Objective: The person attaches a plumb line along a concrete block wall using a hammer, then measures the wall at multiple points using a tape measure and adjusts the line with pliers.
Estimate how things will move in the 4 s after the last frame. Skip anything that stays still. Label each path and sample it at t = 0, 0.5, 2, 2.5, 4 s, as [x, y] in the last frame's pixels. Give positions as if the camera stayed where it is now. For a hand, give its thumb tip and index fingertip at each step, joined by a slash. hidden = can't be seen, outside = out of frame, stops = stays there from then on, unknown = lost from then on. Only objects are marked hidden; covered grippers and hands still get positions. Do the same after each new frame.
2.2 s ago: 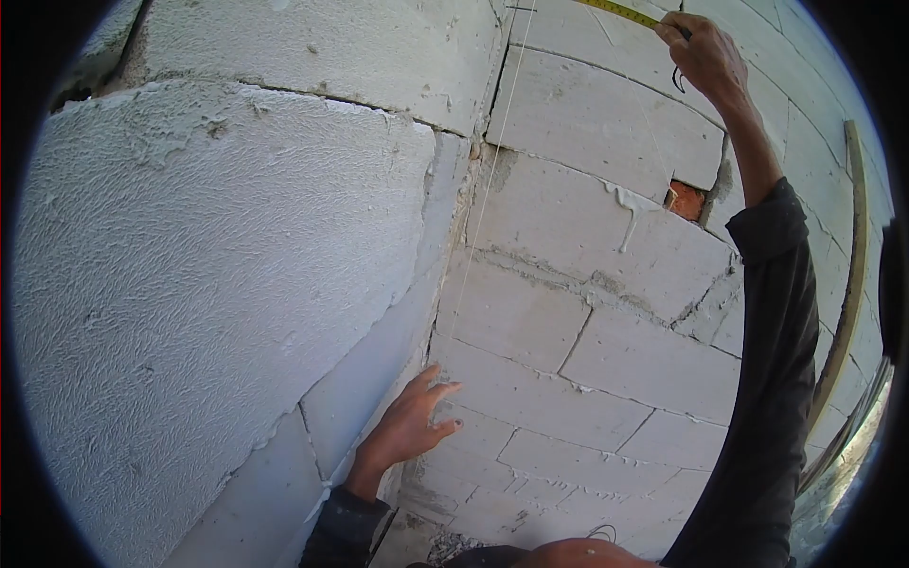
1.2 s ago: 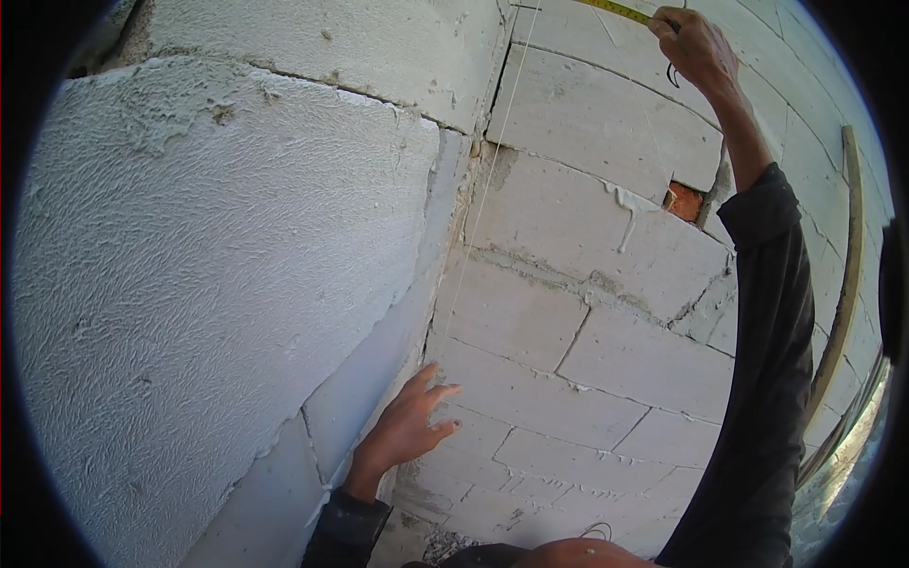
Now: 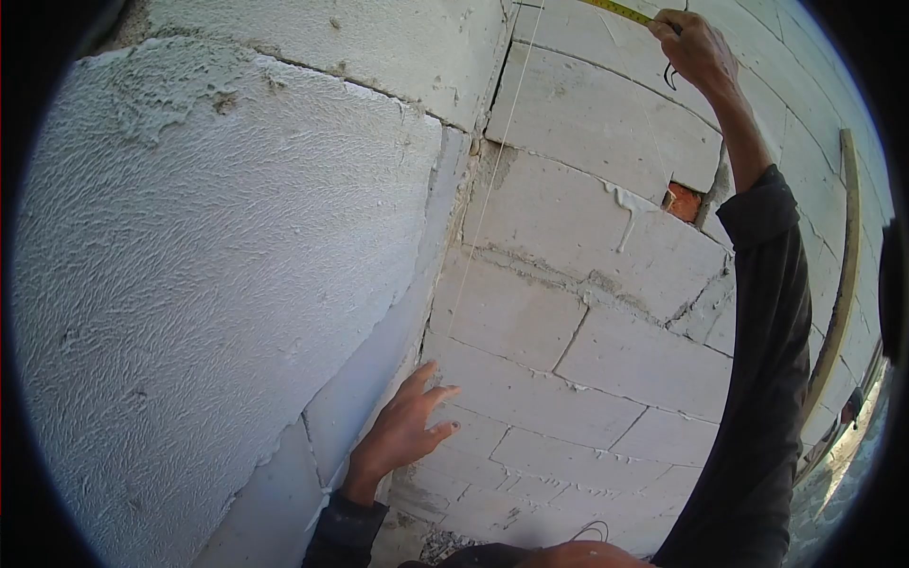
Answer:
tape measure with yellow blade: [672, 28] [670, 30] [673, 28] hidden [495, 531]
right hand: [656, 23]/[655, 24] [655, 24]/[657, 25] [655, 22]/[656, 20] [709, 72]/[702, 79] [487, 529]/[488, 536]

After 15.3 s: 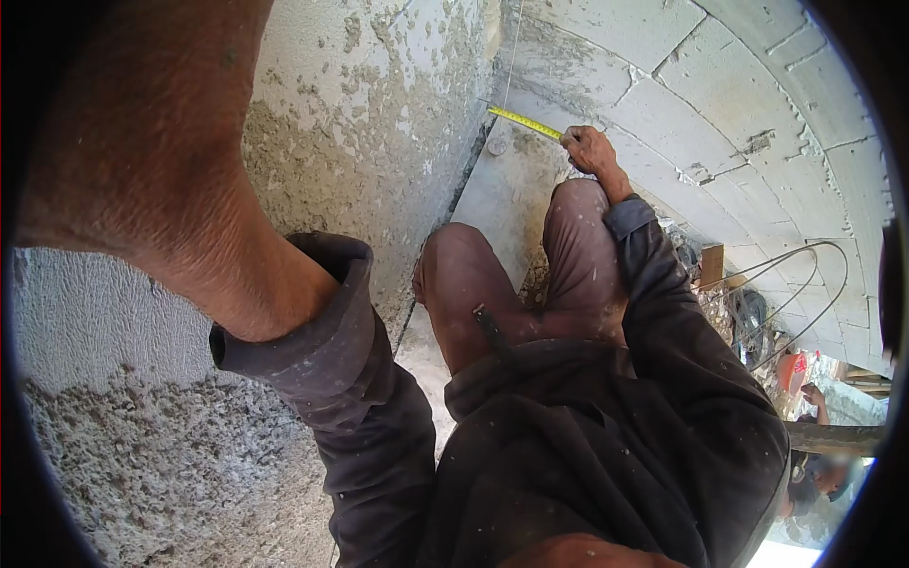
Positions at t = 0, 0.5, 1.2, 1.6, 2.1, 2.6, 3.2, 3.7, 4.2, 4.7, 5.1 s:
tape measure with yellow blade: [574, 143] [580, 148] [588, 146] [585, 146] [584, 144] [587, 144] [592, 135] [584, 135] [581, 140] [574, 143] [572, 142]
metal plumb bob on white string: [497, 145] [497, 145] [473, 122] [473, 120] [475, 117] [486, 130] [498, 144] stops
right hand: [564, 137]/[568, 144] [571, 142]/[571, 143] [581, 139]/[581, 147] [579, 138]/[577, 147] [576, 140]/[574, 146] [579, 138]/[578, 143] [582, 132]/[583, 132] [574, 132]/[575, 133] [570, 138]/[574, 139] [564, 139]/[569, 141] [562, 139]/[568, 141]

